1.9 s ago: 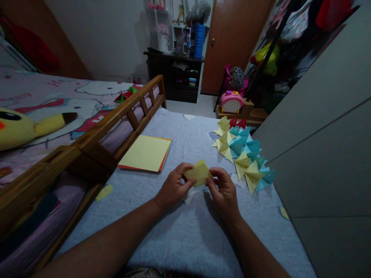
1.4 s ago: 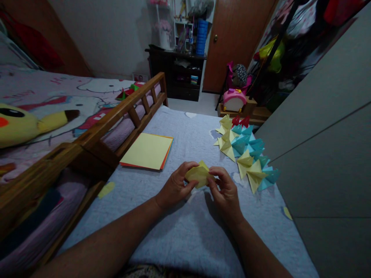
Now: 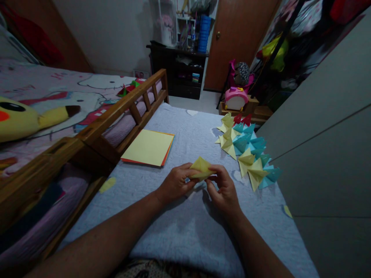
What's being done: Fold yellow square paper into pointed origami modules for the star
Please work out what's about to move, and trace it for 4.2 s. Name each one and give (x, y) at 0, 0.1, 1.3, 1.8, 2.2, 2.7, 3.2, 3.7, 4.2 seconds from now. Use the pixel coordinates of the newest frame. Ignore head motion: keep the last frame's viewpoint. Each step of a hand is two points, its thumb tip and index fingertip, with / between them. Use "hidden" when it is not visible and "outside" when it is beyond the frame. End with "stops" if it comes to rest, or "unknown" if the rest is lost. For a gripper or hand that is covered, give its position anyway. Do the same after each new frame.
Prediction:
folded yellow origami paper: (201, 168) (201, 167) (200, 168) (200, 170) (199, 170) (200, 172) (203, 176) (204, 182) (197, 169)
left hand: (199, 179)/(207, 176) (199, 178)/(207, 174) (198, 178)/(205, 168) (198, 179)/(205, 169) (197, 180)/(202, 166) (195, 182)/(203, 173) (198, 186)/(205, 181) (196, 193)/(207, 191) (200, 179)/(199, 172)
right hand: (209, 180)/(209, 172) (211, 177)/(216, 167) (212, 180)/(207, 168) (211, 183)/(203, 177) (210, 184)/(202, 178) (210, 183)/(206, 173) (217, 174)/(216, 165) (205, 173)/(207, 176) (211, 177)/(210, 175)

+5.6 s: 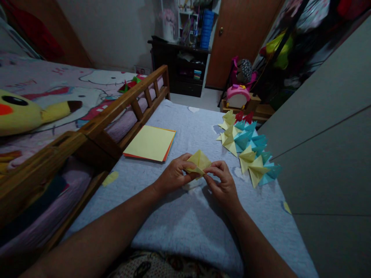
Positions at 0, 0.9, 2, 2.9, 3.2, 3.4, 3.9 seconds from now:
folded yellow origami paper: (199, 163) (197, 165) (203, 168) (203, 174) (203, 175) (203, 175) (202, 165)
left hand: (202, 175)/(202, 177) (200, 173)/(194, 147) (209, 178)/(209, 175) (202, 185)/(201, 183) (203, 185)/(203, 182) (203, 186)/(204, 182) (202, 175)/(198, 156)
right hand: (206, 175)/(203, 173) (206, 174)/(207, 172) (204, 173)/(204, 171) (210, 169)/(211, 173) (214, 167)/(211, 174) (216, 166)/(212, 171) (206, 172)/(206, 172)

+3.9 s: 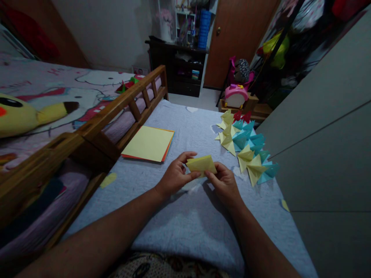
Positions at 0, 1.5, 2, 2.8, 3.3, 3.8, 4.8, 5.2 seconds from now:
left hand: (201, 175)/(197, 156) (197, 173)/(197, 171) (196, 175)/(198, 173) (197, 172)/(200, 173) (196, 177)/(199, 177) (195, 177)/(203, 174) stops
right hand: (205, 172)/(204, 171) (203, 178)/(206, 165) (205, 179)/(203, 170) (214, 170)/(213, 169) (211, 170)/(212, 168) (211, 169)/(211, 168) stops

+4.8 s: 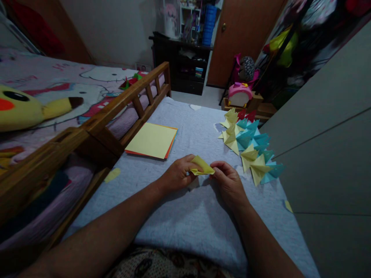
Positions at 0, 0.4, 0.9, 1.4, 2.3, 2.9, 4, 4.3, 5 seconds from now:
folded yellow origami paper: (202, 166) (201, 165) (200, 166) (202, 167) (201, 174) (202, 177) (202, 182) stops
left hand: (200, 173)/(205, 174) (201, 173)/(208, 174) (200, 176)/(209, 176) (201, 176)/(212, 170) (202, 181)/(209, 173) (202, 183)/(206, 180) (203, 191)/(203, 194) (202, 193)/(202, 193) (201, 194)/(201, 195)
right hand: (212, 168)/(212, 167) (213, 169)/(212, 168) (212, 169)/(212, 168) (212, 171)/(213, 172) (206, 178)/(208, 172) (202, 178)/(207, 175) (206, 171)/(207, 175) (210, 169)/(206, 178) (207, 171)/(204, 176)

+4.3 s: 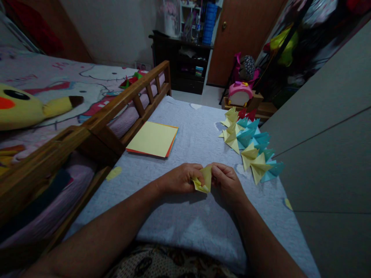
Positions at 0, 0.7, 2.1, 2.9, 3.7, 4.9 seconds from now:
folded yellow origami paper: (203, 180) (204, 182) (204, 182) (201, 168) (199, 164) (194, 169)
left hand: (203, 191)/(203, 191) (202, 191)/(202, 193) (200, 192)/(202, 193) (204, 181)/(204, 181) (205, 174)/(203, 173) (194, 151)/(198, 154)
right hand: (211, 167)/(206, 176) (208, 169)/(205, 174) (208, 169)/(209, 176) (205, 173)/(211, 174) stops

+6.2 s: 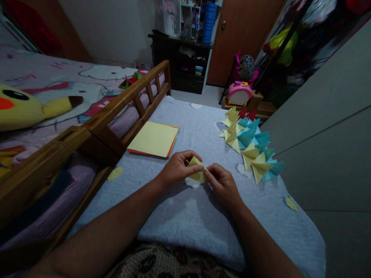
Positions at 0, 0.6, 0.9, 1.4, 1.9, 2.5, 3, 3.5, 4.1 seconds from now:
folded yellow origami paper: (197, 171) (197, 176) (198, 176) (206, 177) (205, 162) (205, 168) (210, 160) (209, 159) (206, 163)
left hand: (204, 168)/(201, 163) (201, 162)/(196, 170) (201, 158)/(198, 163) (206, 175)/(208, 172) (204, 164)/(202, 161) (189, 145)/(186, 150) (205, 163)/(202, 171) (207, 169)/(202, 173) (190, 149)/(193, 147)
right hand: (206, 173)/(206, 178) (207, 172)/(207, 180) (208, 170)/(210, 179) (207, 173)/(202, 176) (205, 177)/(202, 165) (202, 177)/(202, 178) (203, 172)/(205, 177) (203, 173)/(204, 177) (202, 176)/(201, 179)

